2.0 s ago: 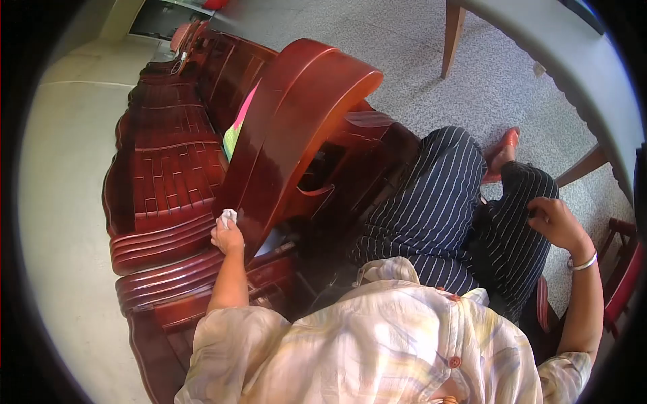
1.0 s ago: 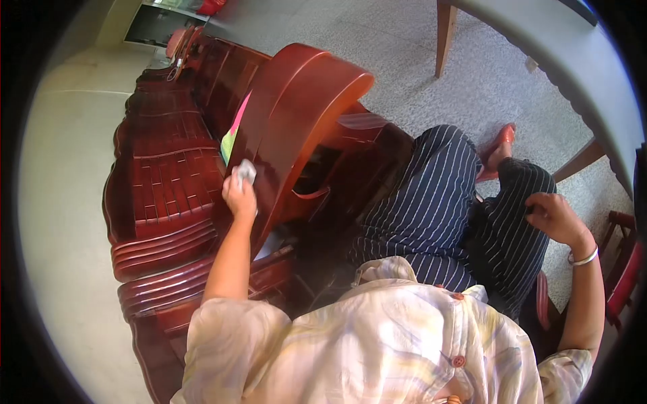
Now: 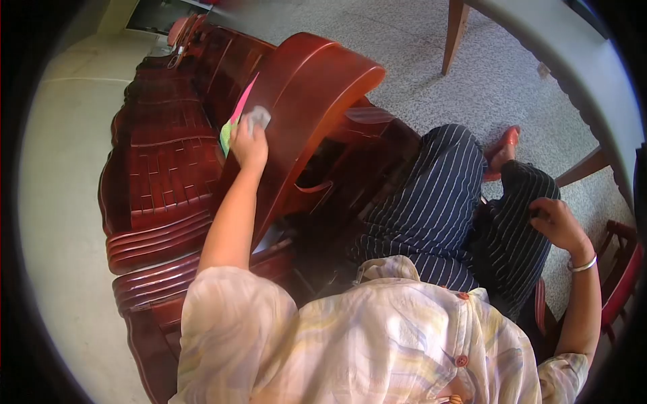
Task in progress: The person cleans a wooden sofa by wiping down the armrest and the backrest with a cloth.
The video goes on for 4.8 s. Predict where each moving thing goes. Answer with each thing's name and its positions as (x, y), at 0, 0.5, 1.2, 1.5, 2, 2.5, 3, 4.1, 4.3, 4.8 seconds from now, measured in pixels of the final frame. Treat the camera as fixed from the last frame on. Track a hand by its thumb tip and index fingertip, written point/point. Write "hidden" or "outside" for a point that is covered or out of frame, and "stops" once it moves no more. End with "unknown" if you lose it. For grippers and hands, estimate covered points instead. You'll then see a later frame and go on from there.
white cleaning cloth with green trim: (259, 118) (234, 218) (332, 88) (328, 127) (251, 192) (286, 82) (228, 155) (268, 121) (232, 190) (241, 147)
left hand: (258, 124)/(248, 113) (234, 224)/(226, 219) (326, 97)/(328, 77) (317, 141)/(326, 117) (252, 201)/(241, 189) (284, 90)/(281, 77) (231, 158)/(221, 159) (266, 133)/(256, 117) (232, 197)/(223, 191) (243, 152)/(234, 151)

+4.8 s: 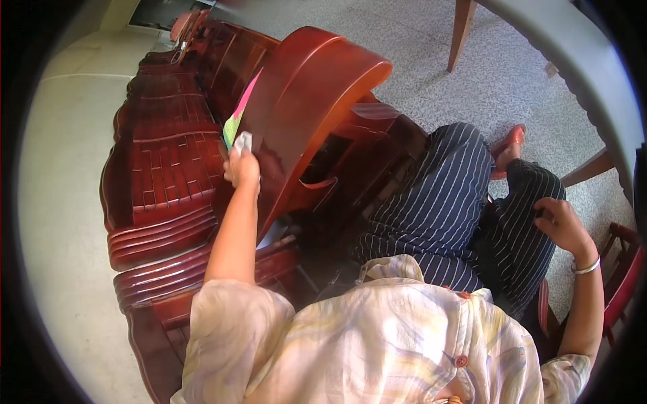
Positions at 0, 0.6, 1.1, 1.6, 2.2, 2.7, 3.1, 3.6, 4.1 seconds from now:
white cleaning cloth with green trim: (244, 142) (360, 64) (252, 193) (270, 123) (287, 83) (229, 148) (279, 54) (360, 53) (234, 178)
left hand: (246, 148)/(237, 147) (348, 72)/(353, 57) (252, 204)/(243, 191) (268, 133)/(259, 119) (282, 94)/(276, 80) (232, 154)/(226, 154) (277, 63)/(266, 56) (348, 59)/(349, 43) (235, 185)/(225, 181)

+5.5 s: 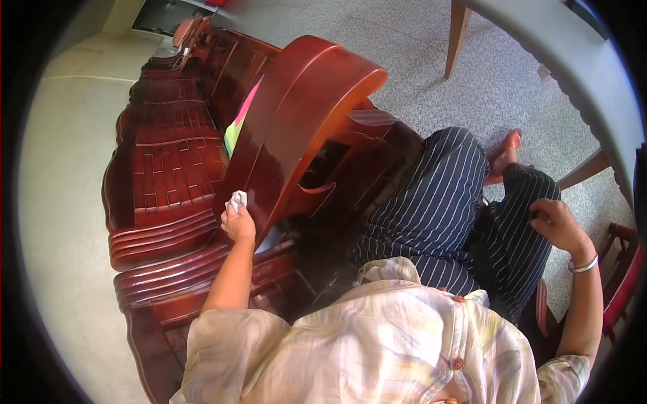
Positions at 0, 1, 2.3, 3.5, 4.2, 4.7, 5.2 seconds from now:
white cleaning cloth with green trim: (239, 199) (289, 174) (317, 225) (310, 259) (356, 194) (341, 166) (381, 159)
left hand: (242, 205)/(231, 200) (287, 188)/(279, 164) (319, 227)/(300, 216) (310, 254)/(302, 260) (361, 197)/(347, 193) (339, 182)/(327, 166) (371, 178)/(371, 158)

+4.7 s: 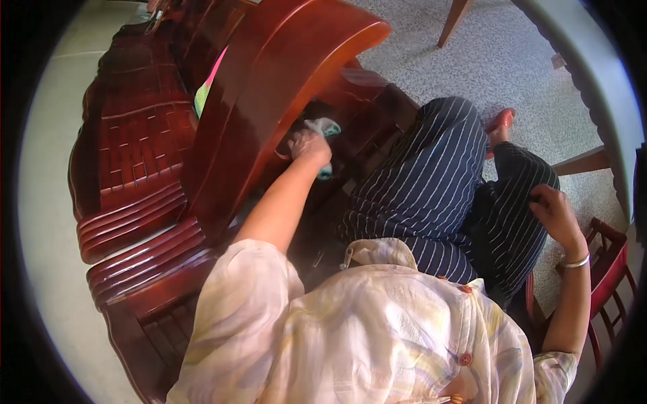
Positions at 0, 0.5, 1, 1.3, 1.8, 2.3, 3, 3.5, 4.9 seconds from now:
white cleaning cloth with green trim: (323, 129) (370, 124) (406, 96) (374, 124) (305, 191) (407, 92) (284, 224) (315, 180) (388, 127)
left hand: (321, 147)/(308, 129) (358, 144)/(359, 123) (389, 108)/(398, 92) (359, 149)/(367, 124) (310, 210)/(303, 191) (398, 108)/(395, 89) (293, 228)/(289, 222) (323, 191)/(313, 189) (377, 153)/(377, 118)

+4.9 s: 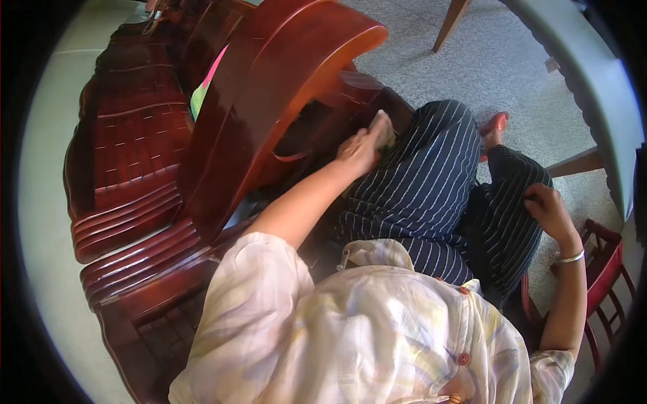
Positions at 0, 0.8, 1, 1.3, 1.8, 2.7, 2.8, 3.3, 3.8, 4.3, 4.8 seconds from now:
white cleaning cloth with green trim: (383, 129) (293, 247) (299, 234) (329, 201) (394, 129) (350, 137) (335, 154) (284, 229) (326, 174) (382, 117) (312, 189)
left hand: (372, 156)/(373, 121) (284, 250)/(286, 237) (296, 233)/(291, 232) (329, 185)/(320, 186) (383, 134)/(387, 130) (347, 152)/(346, 131) (330, 168)/(330, 148) (281, 228)/(277, 227) (322, 178)/(316, 175) (377, 131)/(368, 113) (308, 203)/(303, 183)

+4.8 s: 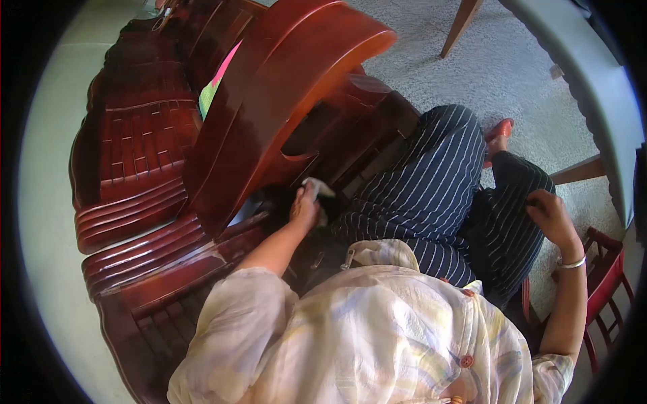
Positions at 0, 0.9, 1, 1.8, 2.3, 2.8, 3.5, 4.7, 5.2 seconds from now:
white cleaning cloth with green trim: (317, 189) (362, 145) (383, 132) (387, 143) (363, 136) (339, 143) (321, 177) (281, 204) (280, 205)
left hand: (313, 203)/(309, 183) (357, 156)/(350, 139) (373, 145)/(378, 122) (386, 147)/(389, 140) (360, 134)/(352, 111) (339, 155)/(330, 125) (316, 160)/(311, 154) (269, 197)/(268, 193) (270, 196)/(267, 200)

